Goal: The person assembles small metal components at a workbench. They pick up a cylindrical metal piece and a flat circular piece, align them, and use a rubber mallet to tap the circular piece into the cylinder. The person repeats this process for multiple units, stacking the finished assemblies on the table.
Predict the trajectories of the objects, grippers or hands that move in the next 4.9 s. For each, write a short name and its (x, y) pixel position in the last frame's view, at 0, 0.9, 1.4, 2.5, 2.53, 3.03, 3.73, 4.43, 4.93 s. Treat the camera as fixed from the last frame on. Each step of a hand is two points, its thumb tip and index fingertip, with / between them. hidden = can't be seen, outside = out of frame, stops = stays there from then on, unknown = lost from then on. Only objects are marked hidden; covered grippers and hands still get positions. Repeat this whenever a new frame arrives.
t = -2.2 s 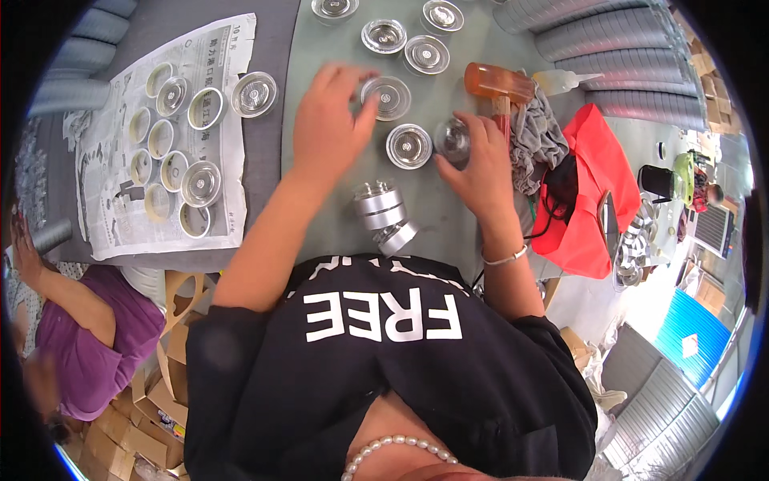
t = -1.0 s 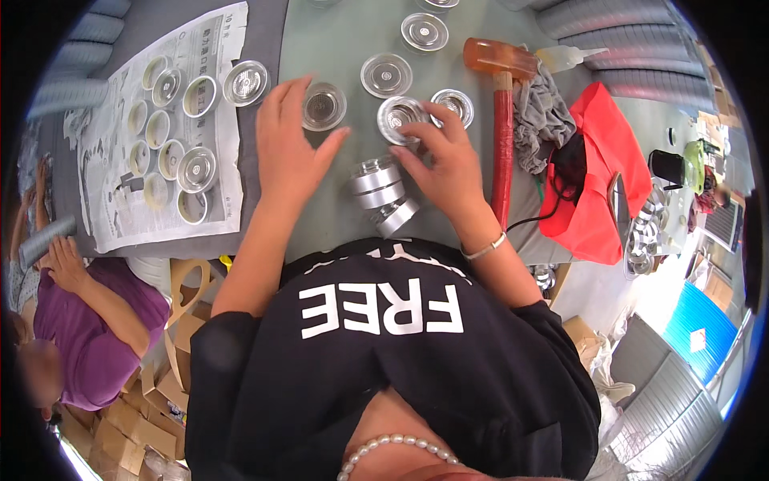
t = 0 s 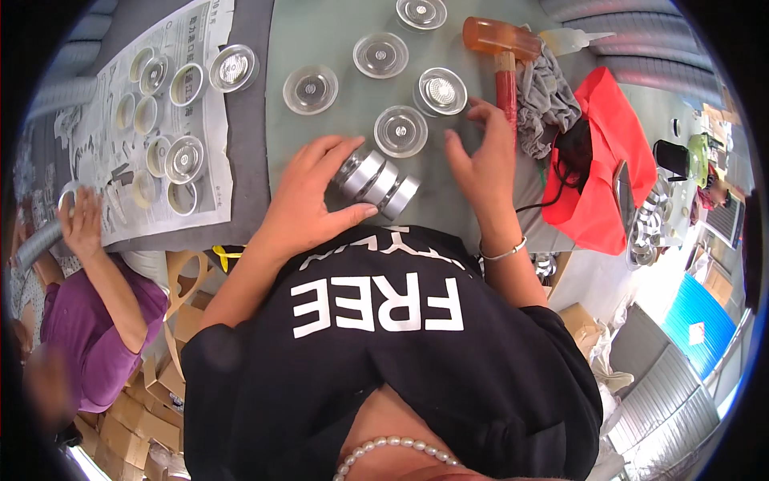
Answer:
silver cup with clear lid: (233, 67) (233, 67) (233, 67) (287, 69) (292, 64) outside hidden hidden hidden
silver cup with clear lid: (358, 170) (318, 171) (313, 182) (313, 182) (313, 182) hidden hidden hidden hidden
silver cup with clear lid: (399, 197) (402, 194) (448, 172) (448, 172) (448, 172) (423, 30) hidden hidden hidden
silver cup with clear lid: (185, 159) (185, 159) (185, 159) (185, 159) (185, 159) (185, 159) (196, 154) (302, 77) (330, 6)
silver cup with clear lid: (154, 75) (154, 75) (154, 75) (154, 75) (154, 75) (154, 75) (167, 63) (374, 60) (384, 15)
left hand: (363, 210)/(360, 141) (334, 210)/(308, 150) (320, 206)/(302, 149) (317, 158)/(239, 82) (324, 173)/(247, 93) (356, 29)/outside (233, 157)/(186, 130) (334, 109)/(277, 57) (359, 34)/outside
right hand: (448, 133)/(470, 115) (387, 223)/(405, 165) (394, 209)/(382, 165) (416, 213)/(477, 146) (412, 212)/(474, 141) (389, 40)/outside (176, 80)/(185, 30) (372, 93)/(405, 37) (367, 38)/outside

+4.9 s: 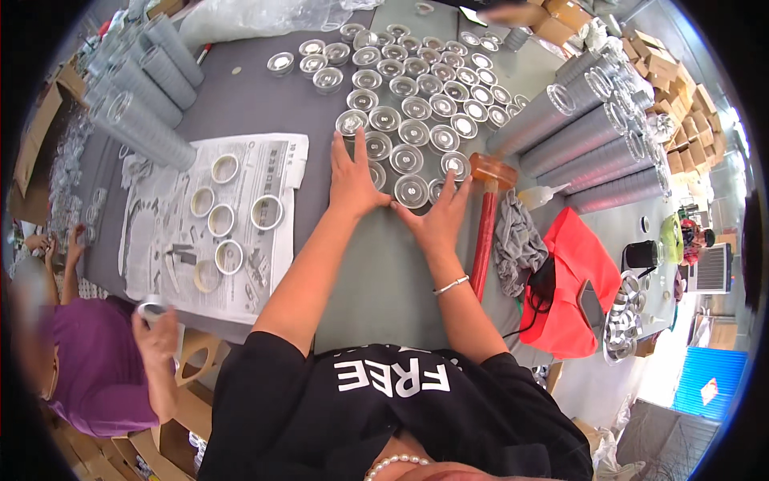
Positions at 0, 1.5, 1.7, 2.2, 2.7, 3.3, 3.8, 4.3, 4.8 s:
orange rubber mallet with red handle: (489, 204) (489, 204) (489, 204) (489, 204) (489, 204) (489, 204) (489, 204) (486, 206) (550, 246)
tall stack of silver cups: (147, 135) (147, 135) (147, 135) (147, 135) (134, 140) (142, 134) (232, 163) (380, 276) (409, 321)
left hand: (390, 200)/(356, 128) (367, 23)/(361, 18) (361, 22)/(358, 21) (374, 30)/(370, 26) (174, 153)/(142, 156) (191, 165)/(176, 160) (292, 226)/(273, 201) (387, 320)/(375, 288) (436, 352)/(406, 273)
right hand: (396, 206)/(458, 169) (372, 150)/(376, 144) (372, 150)/(376, 144) (380, 147)/(381, 141) (375, 145)/(376, 138) (376, 146)/(378, 140) (400, 155)/(407, 149) (474, 243)/(493, 231) (543, 308)/(527, 292)

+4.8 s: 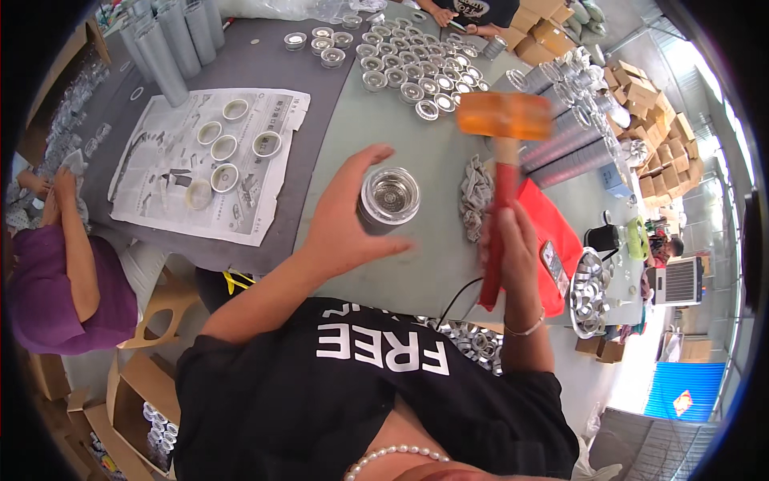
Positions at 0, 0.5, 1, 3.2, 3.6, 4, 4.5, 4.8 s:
orange rubber mallet with red handle: (506, 168) (454, 208) (658, 186) (495, 186) (537, 106) (655, 158) (474, 164) (451, 234)
tall stack of silver cups: (388, 201) (393, 200) (398, 198) (357, 215) (357, 209) (361, 210) (347, 212) (351, 228)
left hand: (410, 241)/(388, 160) (420, 228)/(404, 172) (417, 228)/(399, 169) (384, 248)/(357, 182) (380, 242)/(355, 177) (384, 242)/(359, 180) (371, 242)/(347, 178) (361, 261)/(350, 204)
right hand: (505, 214)/(489, 209) (492, 241)/(491, 201) (600, 209)/(580, 202) (496, 212)/(483, 211) (511, 189)/(496, 167) (642, 207)/(590, 230) (475, 199)/(467, 214) (450, 250)/(469, 242)

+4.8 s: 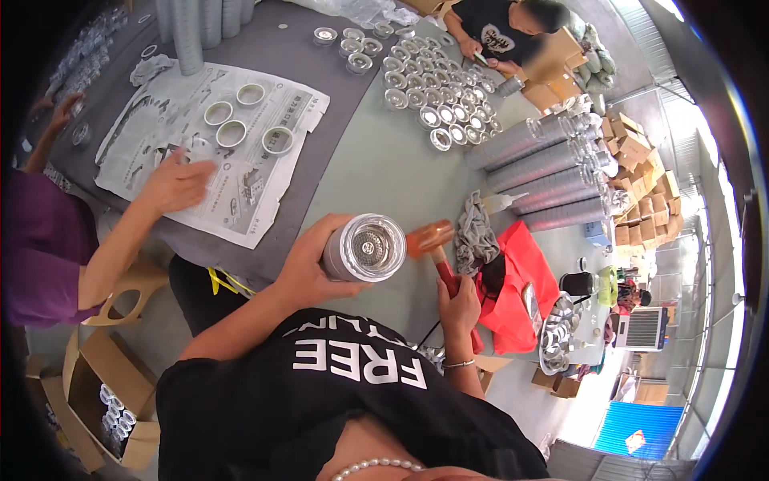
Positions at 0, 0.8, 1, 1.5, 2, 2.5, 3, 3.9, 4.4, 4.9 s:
tall stack of silver cups: (363, 250) (407, 179) (404, 180) (385, 180) (389, 187) (389, 187) (389, 187) (392, 193) (393, 200) hidden
silver cup with clear lid: hidden hidden hidden hidden (364, 117) (387, 108) stops
silver cup with clear lid: hidden hidden hidden hidden hidden (338, 162) (356, 140) (355, 132) stops
silver cup with clear lid: hidden hidden hidden hidden hidden (444, 207) (452, 205) hidden hidden (463, 197)
short stack of silver cups: hidden (340, 190) (340, 190) (340, 190) (340, 190) (340, 190) (340, 190) (368, 202) (370, 199) (372, 196)
left hand: (365, 284)/(363, 225) (359, 202)/(366, 157) (354, 188)/(368, 153) (336, 183)/(349, 150) (355, 138)/(351, 103) (330, 186)/(332, 150) (339, 166)/(360, 130) (339, 234)/(355, 187) (374, 224)/(380, 179) (376, 172)/(378, 142)
right hand: (439, 278)/(458, 273) (439, 195)/(447, 167) (430, 197)/(436, 174) (424, 219)/(427, 188) (434, 183)/(451, 167) (434, 225)/(442, 197) (438, 222)/(459, 197) (405, 196)/(408, 160) (419, 168)/(439, 144) (404, 224)/(413, 192)

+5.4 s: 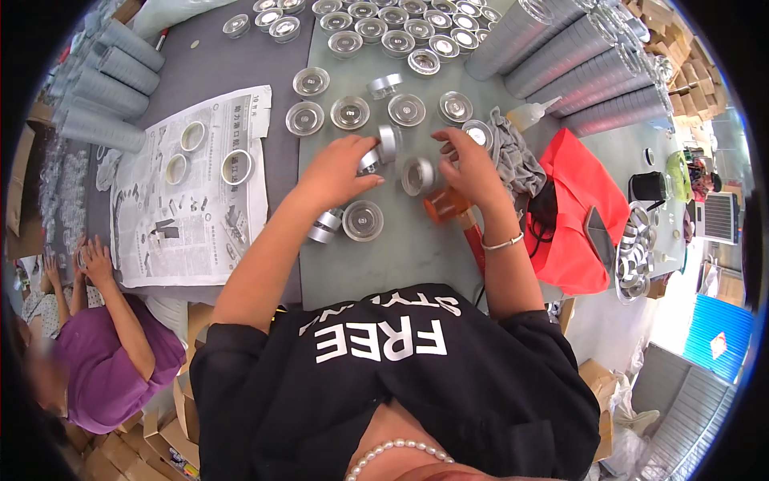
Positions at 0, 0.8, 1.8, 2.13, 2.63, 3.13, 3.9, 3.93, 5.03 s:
left hand: (378, 182)/(376, 144) (381, 166)/(388, 113) (356, 244)/(349, 189) (345, 246)/(298, 194) (359, 140)/(315, 92) (404, 181)/(360, 117) (395, 129)/(336, 68) (395, 123)/(336, 63) (258, 85)/(236, 62)
right hand: (430, 163)/(436, 137) (432, 161)/(449, 138) (388, 238)/(381, 199) (405, 207)/(440, 136) (407, 72)/(404, 50) (396, 86)/(395, 72) (406, 98)/(433, 69) (404, 93)/(430, 65) (432, 129)/(438, 100)

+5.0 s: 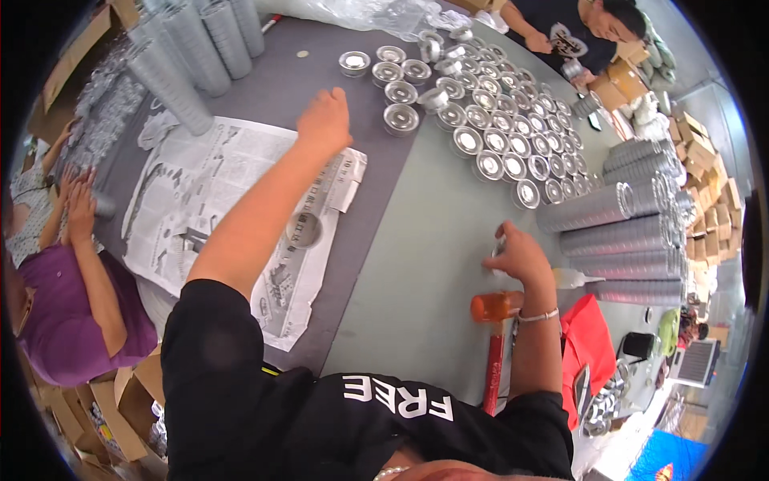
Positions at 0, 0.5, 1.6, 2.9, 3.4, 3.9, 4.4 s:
tall stack of silver cups: (171, 89) (171, 89) (175, 84) (187, 96) (189, 95) (180, 74) (186, 72)
left hand: (351, 139)/(342, 102) (348, 113)/(331, 76) (221, 120)/(192, 115) (220, 112)/(189, 117) (220, 112)/(188, 118) (220, 111)/(191, 117) (224, 114)/(199, 116)
right hand: (488, 262)/(503, 236) (448, 125)/(455, 105) (422, 84)/(443, 66) (468, 187)/(458, 174) (457, 201)/(457, 190) (448, 187)/(449, 149) (437, 187)/(453, 161)

